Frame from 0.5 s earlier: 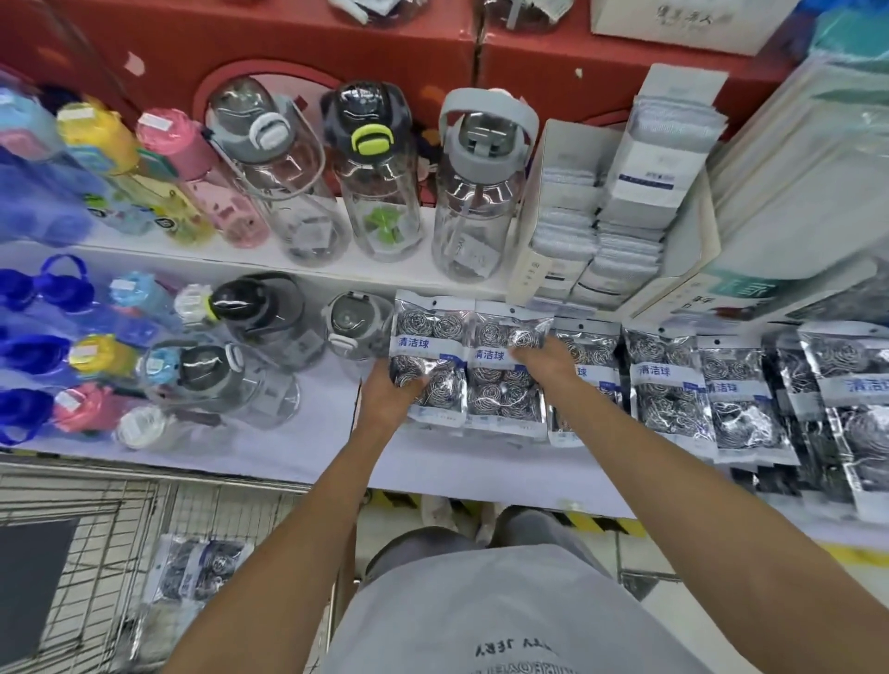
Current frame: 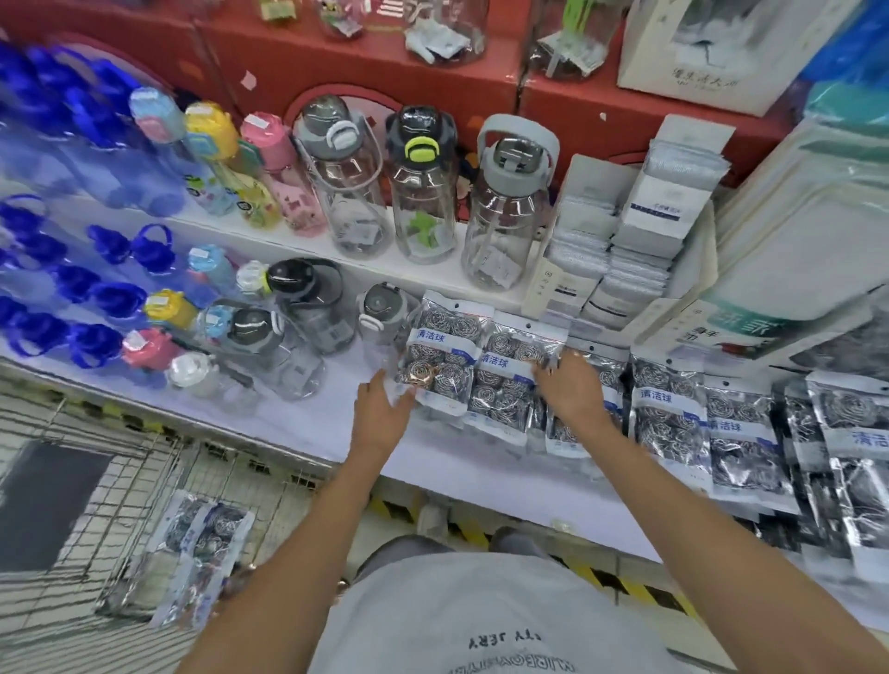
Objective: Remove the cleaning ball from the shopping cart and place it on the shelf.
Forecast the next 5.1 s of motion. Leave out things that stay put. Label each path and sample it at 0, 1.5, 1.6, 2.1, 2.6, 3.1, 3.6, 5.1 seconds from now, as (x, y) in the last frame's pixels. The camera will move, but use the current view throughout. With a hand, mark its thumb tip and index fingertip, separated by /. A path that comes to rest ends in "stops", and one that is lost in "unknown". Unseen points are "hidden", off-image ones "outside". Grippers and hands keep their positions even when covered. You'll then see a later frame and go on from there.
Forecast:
silver pack of steel cleaning balls: (181, 589) (181, 589) (181, 589) (181, 589) (201, 589) (212, 578) (145, 599) (515, 576)
silver pack of steel cleaning balls: (203, 529) (203, 529) (203, 529) (203, 529) (198, 527) (222, 500) (179, 509) (673, 576)
left hand: (414, 390)/(385, 374) (157, 662)/(134, 667) (162, 644)/(146, 651) (201, 602)/(200, 612) (219, 595)/(218, 612) (233, 577)/(230, 597) (165, 593)/(165, 608) (532, 592)/(500, 575)
right hand: (535, 366)/(549, 381) (156, 591)/(161, 554) (152, 574)/(160, 543) (176, 539)/(193, 517) (190, 534)/(208, 502) (218, 512)/(224, 491) (164, 523)/(175, 494) (686, 587)/(692, 561)

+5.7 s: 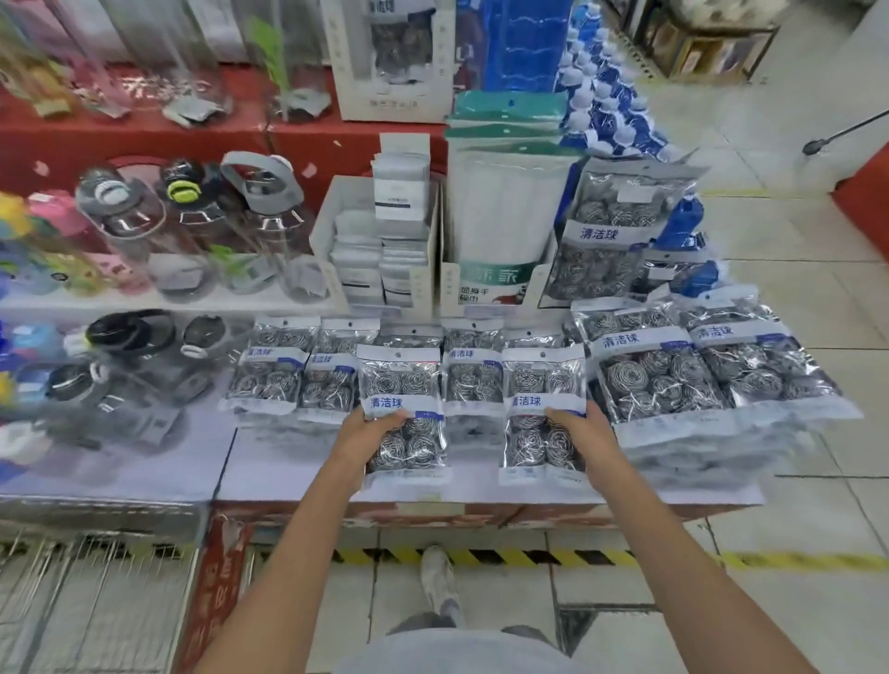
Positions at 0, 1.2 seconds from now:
silver pack of steel cleaning balls: (403, 413) (407, 369)
silver pack of steel cleaning balls: (543, 413) (541, 361)
left hand: (414, 407)/(391, 402) (414, 362)/(380, 357)
right hand: (546, 410)/(562, 404) (545, 358)/(567, 349)

